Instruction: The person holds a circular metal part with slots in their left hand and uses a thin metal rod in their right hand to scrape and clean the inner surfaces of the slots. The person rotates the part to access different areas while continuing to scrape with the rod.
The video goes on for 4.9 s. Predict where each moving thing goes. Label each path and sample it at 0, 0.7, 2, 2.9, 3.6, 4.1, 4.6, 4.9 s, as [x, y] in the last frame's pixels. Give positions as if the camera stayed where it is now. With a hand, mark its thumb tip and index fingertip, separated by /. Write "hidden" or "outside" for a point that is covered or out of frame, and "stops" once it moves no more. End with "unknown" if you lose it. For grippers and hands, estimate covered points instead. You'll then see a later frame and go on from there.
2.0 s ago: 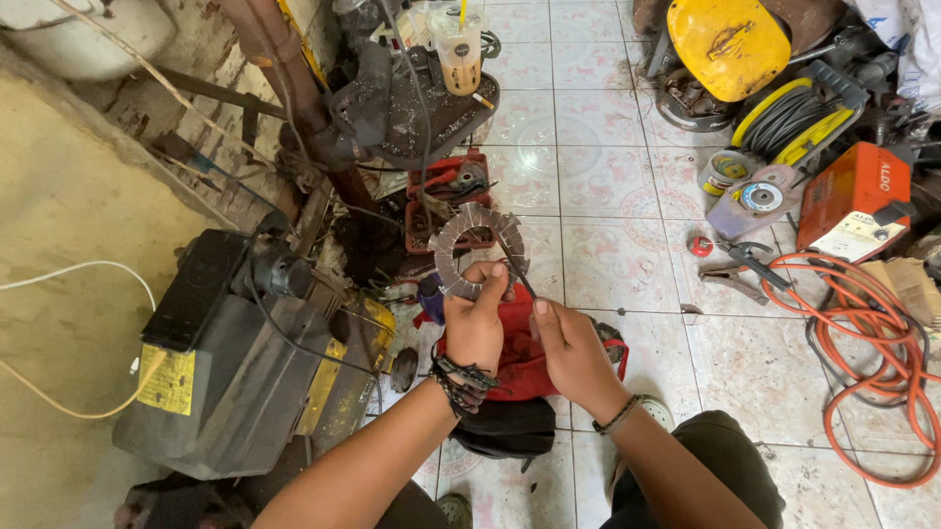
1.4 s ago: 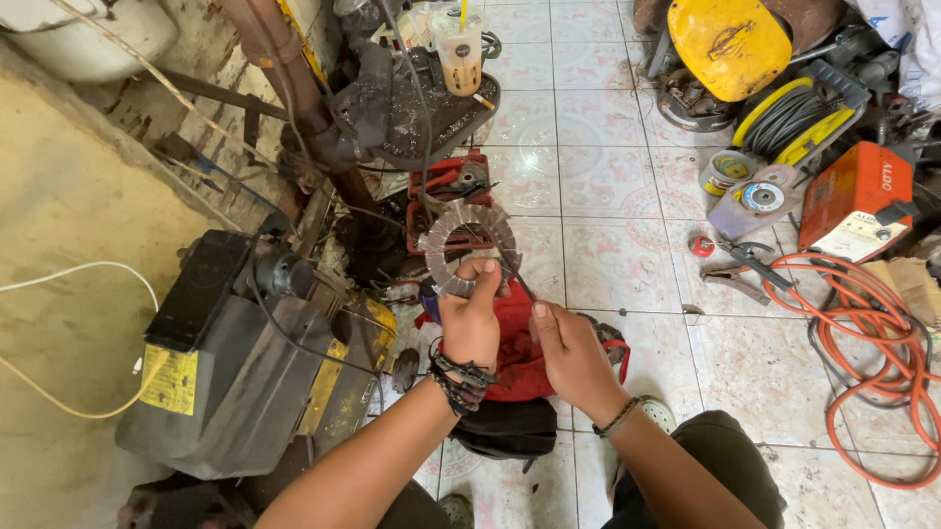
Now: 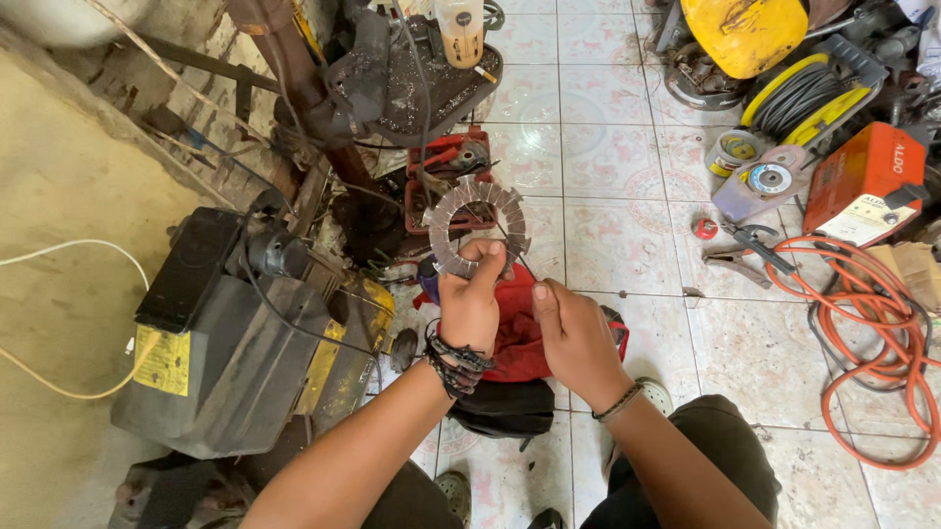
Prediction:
slotted metal clutch ring: [476, 228] [477, 227] [450, 215] [433, 219] [425, 218] [445, 229] stops
thin dark metal rod: [518, 257] [519, 255] [526, 241] [494, 253] [485, 255] [491, 252] stops
left hand: [497, 248]/[498, 264] [496, 246]/[501, 265] [473, 234]/[474, 248] [458, 234]/[463, 248] [451, 233]/[450, 254] [468, 244]/[474, 266] stops
right hand: [544, 282]/[538, 324] [544, 283]/[538, 325] [558, 307]/[554, 258] [539, 319]/[509, 266] [536, 325]/[502, 272] [541, 325]/[510, 274] stops

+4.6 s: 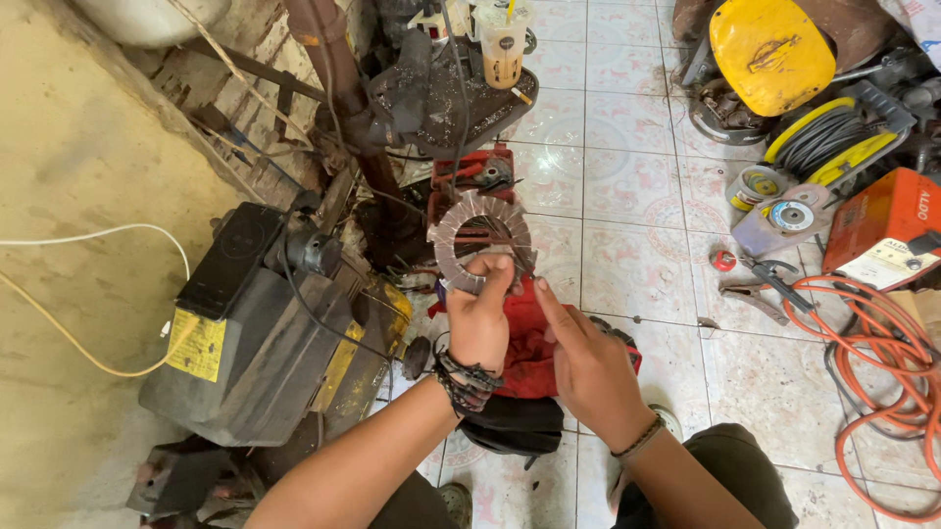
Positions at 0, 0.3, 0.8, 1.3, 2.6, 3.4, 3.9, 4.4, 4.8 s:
slotted metal clutch ring: [482, 242] [486, 245] [472, 238] [484, 243] [476, 239] [435, 221] [437, 220] [447, 221] [455, 224]
left hand: [502, 259]/[506, 281] [506, 263]/[507, 282] [495, 261]/[498, 280] [501, 264]/[508, 283] [500, 253]/[498, 270] [459, 238]/[466, 248] [461, 238]/[461, 257] [471, 237]/[454, 284] [476, 236]/[478, 256]

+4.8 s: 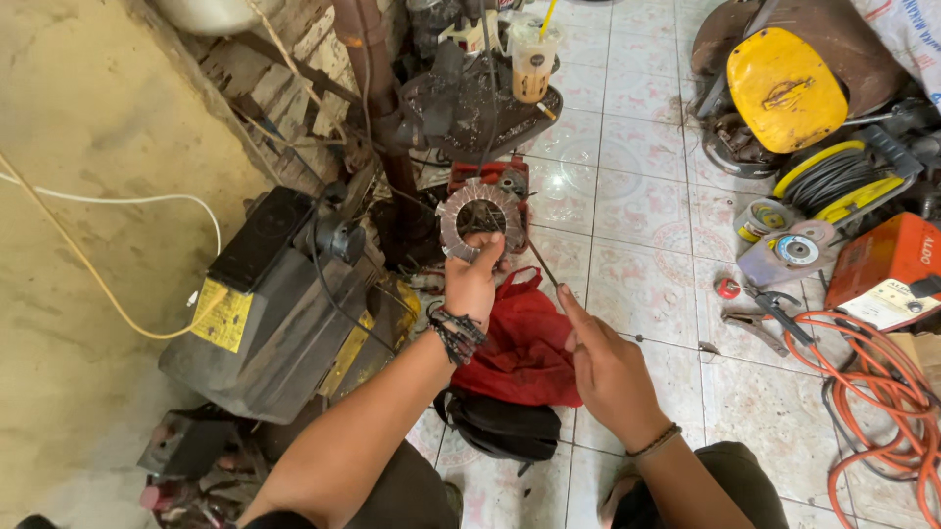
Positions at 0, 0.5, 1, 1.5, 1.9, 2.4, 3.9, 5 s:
thin dark metal rod: [541, 260] [547, 237] [548, 262] [552, 264] [549, 267] [543, 267] [529, 264] [528, 263]
left hand: [498, 235]/[498, 255] [502, 244]/[504, 252] [515, 244]/[520, 252] [515, 243]/[519, 251] [515, 242]/[518, 251] [513, 241]/[514, 249] [494, 227]/[494, 248] [494, 229]/[496, 245]

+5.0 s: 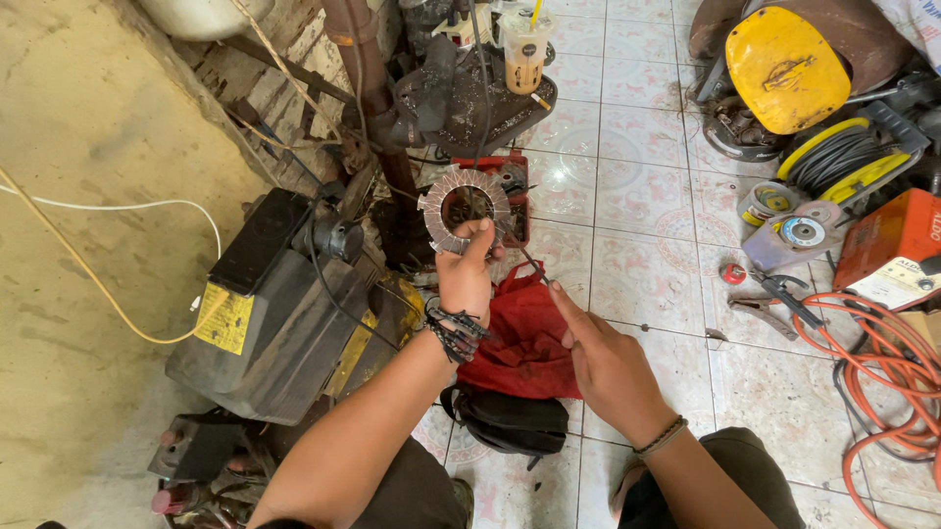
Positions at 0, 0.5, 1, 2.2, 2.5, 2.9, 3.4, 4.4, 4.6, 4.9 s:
slotted metal clutch ring: [466, 210] [475, 213] [485, 219] [495, 228] [496, 231] [496, 229] [480, 222] [501, 234] [469, 219] [482, 223]
left hand: [489, 222]/[492, 238] [496, 228]/[500, 243] [498, 254]/[500, 269] [516, 247]/[517, 266] [519, 248]/[519, 261] [517, 248]/[521, 265] [500, 243]/[508, 258] [521, 252]/[522, 266] [492, 237]/[495, 246] [505, 242]/[509, 251]

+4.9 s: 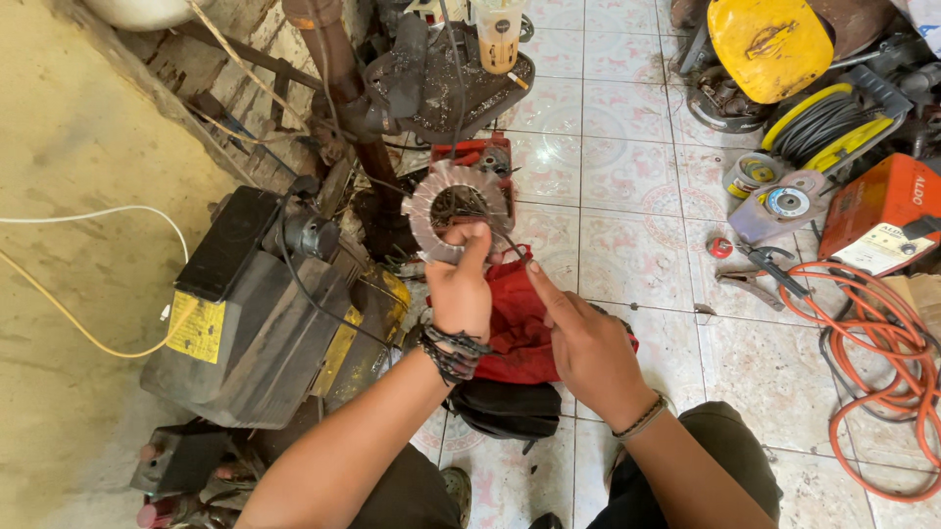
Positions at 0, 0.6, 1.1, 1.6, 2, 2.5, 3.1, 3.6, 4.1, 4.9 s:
slotted metal clutch ring: [457, 213] [463, 216] [459, 216] [441, 209] [443, 210] [466, 219] [443, 210] [462, 216] [476, 224] [421, 199]
left hand: [482, 231]/[487, 241] [485, 237]/[490, 250] [483, 237]/[486, 245] [466, 225]/[470, 239] [469, 225]/[471, 243] [489, 237]/[487, 254] [462, 225]/[469, 237] [483, 238]/[490, 251] [496, 244]/[502, 263] [446, 212]/[454, 238]

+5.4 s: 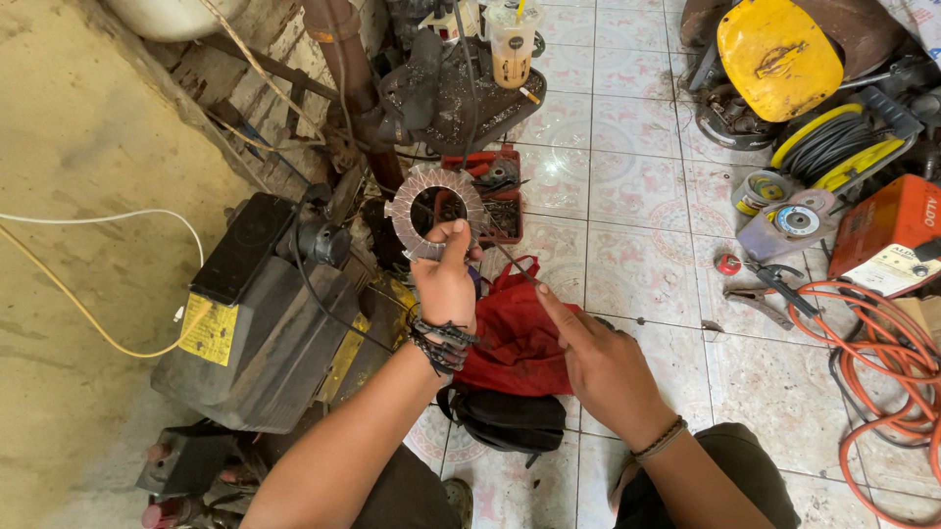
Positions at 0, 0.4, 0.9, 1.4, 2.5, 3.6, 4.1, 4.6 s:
slotted metal clutch ring: [435, 213] [436, 212] [441, 211] [488, 233] [489, 236] [449, 219] [469, 226] [487, 236]
left hand: [461, 223]/[467, 247] [462, 224]/[466, 254] [465, 225]/[473, 246] [509, 249]/[510, 261] [510, 250]/[512, 264] [474, 230]/[477, 254] [493, 239]/[496, 257] [509, 253]/[511, 267]

